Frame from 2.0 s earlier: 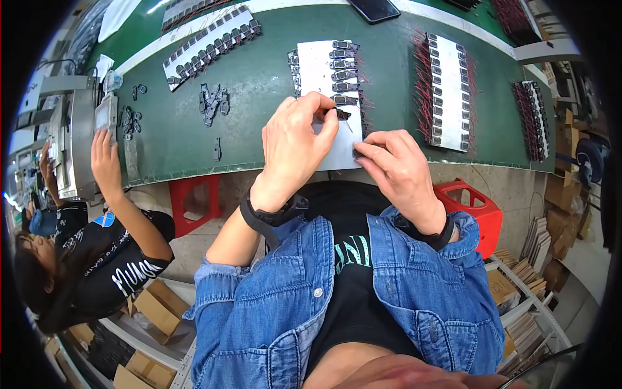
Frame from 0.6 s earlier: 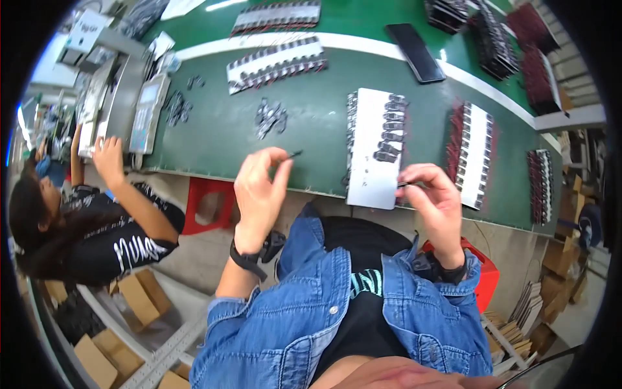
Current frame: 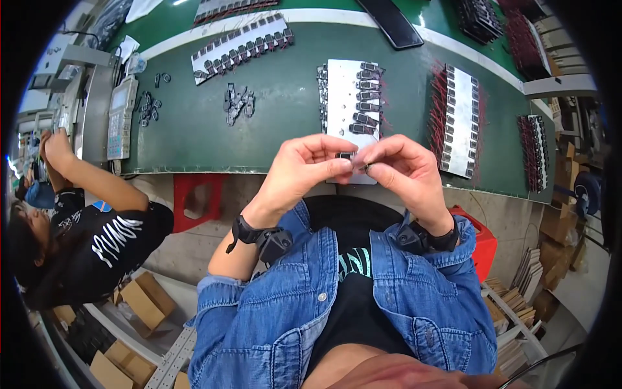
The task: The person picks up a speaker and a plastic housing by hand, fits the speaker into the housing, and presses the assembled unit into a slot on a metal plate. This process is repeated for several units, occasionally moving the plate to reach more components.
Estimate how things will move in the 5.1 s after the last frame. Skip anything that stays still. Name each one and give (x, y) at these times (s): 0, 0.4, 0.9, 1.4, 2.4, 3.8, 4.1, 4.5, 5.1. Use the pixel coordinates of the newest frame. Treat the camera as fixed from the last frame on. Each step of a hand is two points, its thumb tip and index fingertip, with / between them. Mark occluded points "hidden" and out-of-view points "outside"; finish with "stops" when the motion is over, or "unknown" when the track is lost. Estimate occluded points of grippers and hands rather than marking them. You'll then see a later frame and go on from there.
black plastic housing: (345, 156) (346, 148) (346, 154) (352, 180) (362, 146) (372, 150) (372, 150) (372, 150) hidden
small wired speaker: (367, 167) (350, 148) (347, 154) (352, 180) (364, 146) (374, 149) (374, 149) (374, 149) hidden
black plastic housing: hidden hidden hidden hidden hidden hidden (258, 112) (253, 119) (297, 116)
small wired speaker: hidden hidden hidden hidden hidden hidden hidden (397, 160) (341, 139)
left hand: (347, 166)/(353, 152) (349, 158)/(349, 137) (348, 164)/(352, 133) (345, 188)/(354, 153) (345, 151)/(348, 143) (256, 122)/(248, 114) (257, 124)/(247, 116) (259, 121)/(251, 113) (289, 129)/(282, 117)
right hand: (372, 165)/(369, 154) (363, 152)/(360, 142) (362, 156)/(358, 148) (363, 180)/(362, 164) (386, 146)/(383, 137) (481, 88)/(480, 83) (518, 101)/(512, 92) (408, 162)/(399, 151) (353, 140)/(347, 130)

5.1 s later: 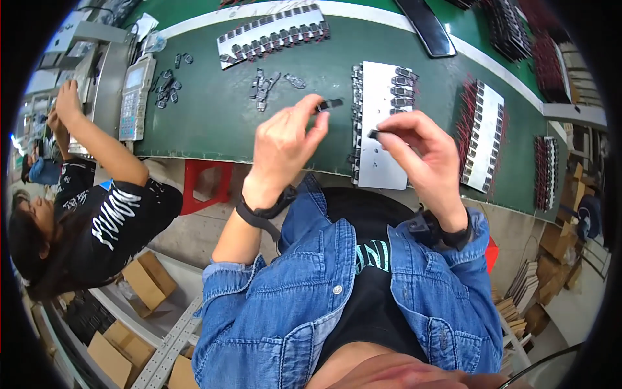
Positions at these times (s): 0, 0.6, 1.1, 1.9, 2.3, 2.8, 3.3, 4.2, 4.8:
black plastic housing: (329, 104) (364, 134) (369, 144) (380, 155) stops
small wired speaker: (374, 134) (367, 134) (371, 144) (381, 156) stops
left hand: (319, 117)/(314, 104) (353, 137)/(359, 124) (358, 147)/(364, 135) (365, 154)/(371, 147) unknown
right hand: (386, 137)/(382, 127) (375, 136)/(373, 130) (373, 148)/(373, 134) (386, 156)/(381, 148) (387, 162)/(389, 148) (387, 161)/(387, 147) (386, 162)/(389, 150) stops

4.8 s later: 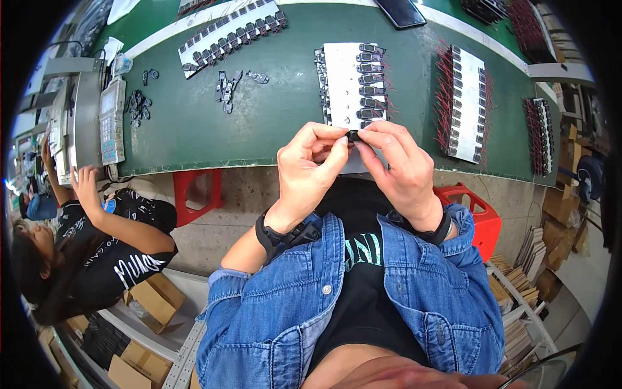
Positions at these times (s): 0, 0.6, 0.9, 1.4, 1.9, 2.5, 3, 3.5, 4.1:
black plastic housing: (353, 136) (352, 140) (355, 141) (378, 146) (371, 133) stops
small wired speaker: (354, 136) (354, 140) (357, 141) (380, 147) (375, 132) stops
black plastic housing: hidden hidden hidden hidden hidden hidden (284, 75) (355, 103) (355, 115)
small wired speaker: hidden hidden hidden hidden hidden hidden hidden (363, 99) (357, 113)
left hand: (343, 141)/(343, 132) (343, 145)/(337, 136) (345, 149)/(338, 140) (336, 143)/(333, 139) (263, 155)/(261, 158) (239, 86)/(253, 72) (272, 65)/(275, 56) (343, 97)/(345, 95) (344, 109)/(352, 107)
right hand: (365, 146)/(366, 133) (362, 150)/(362, 135) (362, 148)/(359, 141) (383, 156)/(384, 145) (398, 153)/(395, 134) (486, 74)/(483, 60) (483, 73)/(485, 68) (379, 114)/(373, 100) (367, 114)/(362, 107)

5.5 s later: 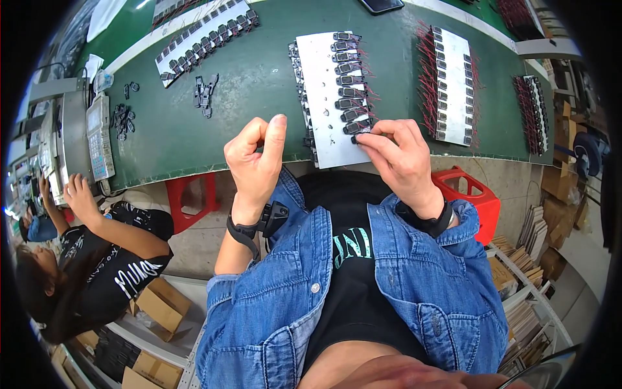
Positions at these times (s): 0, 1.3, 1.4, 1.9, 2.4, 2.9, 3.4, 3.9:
black plastic housing: hidden (291, 96) (292, 96) (330, 119) (326, 123) (337, 131) (357, 149) (356, 150)
small wired speaker: hidden (471, 60) (473, 64) (336, 119) (329, 122) (339, 131) (358, 149) (358, 150)
left hand: (278, 121)/(268, 149) (279, 105)/(282, 84) (292, 106)/(294, 82) (331, 130)/(338, 104) (327, 132)/(336, 101) (331, 142)/(344, 86) (346, 151)/(353, 123) (345, 156)/(350, 139)
right hand: (369, 148)/(366, 139) (476, 65)/(475, 56) (479, 66)/(478, 58) (356, 125)/(349, 111) (346, 121)/(339, 111) (354, 131)/(347, 114) (370, 146)/(364, 135) (367, 144)/(363, 131)

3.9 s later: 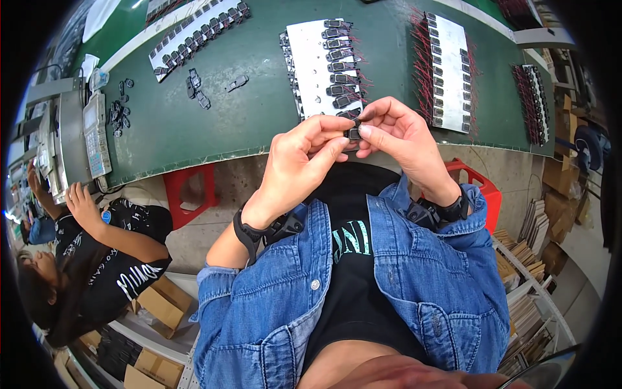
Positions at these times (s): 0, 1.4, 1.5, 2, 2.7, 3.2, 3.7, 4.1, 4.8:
black plastic housing: (236, 84) (236, 84) (236, 84) (236, 84) (242, 82) (274, 78) (317, 76) (328, 87) (331, 102)
small wired speaker: hidden hidden hidden hidden (469, 55) (405, 109) (329, 96) (332, 88) (332, 102)
left hand: (343, 141)/(347, 124) (332, 128)/(336, 118) (333, 126)/(339, 116) (341, 146)/(348, 135) (236, 90)/(233, 78) (242, 85)/(238, 81) (302, 77)/(306, 72) (319, 92)/(322, 86) (317, 101)/(325, 93)
right hand: (364, 128)/(360, 115) (369, 148)/(367, 139) (367, 148)/(365, 138) (454, 102)/(455, 89) (475, 56)/(474, 48) (418, 114)/(413, 98) (342, 103)/(339, 90) (345, 98)/(344, 90) (342, 104)/(342, 94)

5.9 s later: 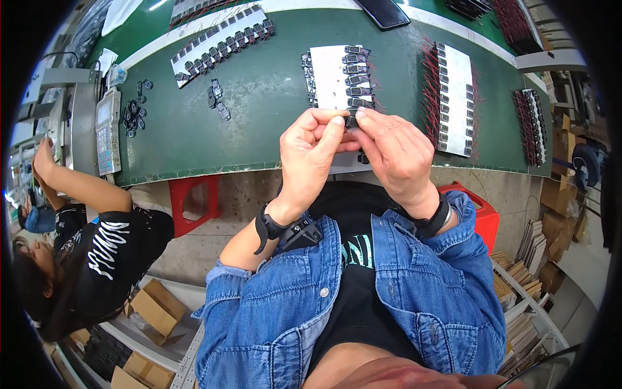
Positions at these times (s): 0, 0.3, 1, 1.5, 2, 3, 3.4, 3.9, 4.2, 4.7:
black plastic housing: (351, 120) (355, 120) (352, 119) (342, 124) (326, 57) (319, 52) stops
small wired speaker: (352, 120) (356, 121) (353, 119) (345, 124) (327, 56) (317, 52) stops
black plastic housing: hidden hidden hidden hidden hidden hidden (219, 93) (281, 120) (281, 122) (330, 113)
small wired speaker: hidden hidden hidden hidden hidden hidden (435, 139) (393, 145) (386, 138) (341, 110)
left hand: (337, 118)/(345, 115) (340, 122)/(348, 115) (338, 118)/(345, 113) (329, 132)/(331, 123) (310, 59)/(308, 59) (213, 101)/(207, 100) (219, 102)/(213, 99) (271, 125)/(269, 114) (277, 132)/(269, 119) (327, 128)/(323, 107)
right hand: (364, 130)/(363, 116) (367, 134)/(366, 117) (357, 130)/(357, 116) (354, 133)/(358, 122) (482, 104)/(477, 91) (487, 85)/(488, 80) (448, 139)/(444, 125) (399, 144)/(393, 137) (394, 139)/(387, 128) (354, 117)/(347, 106)

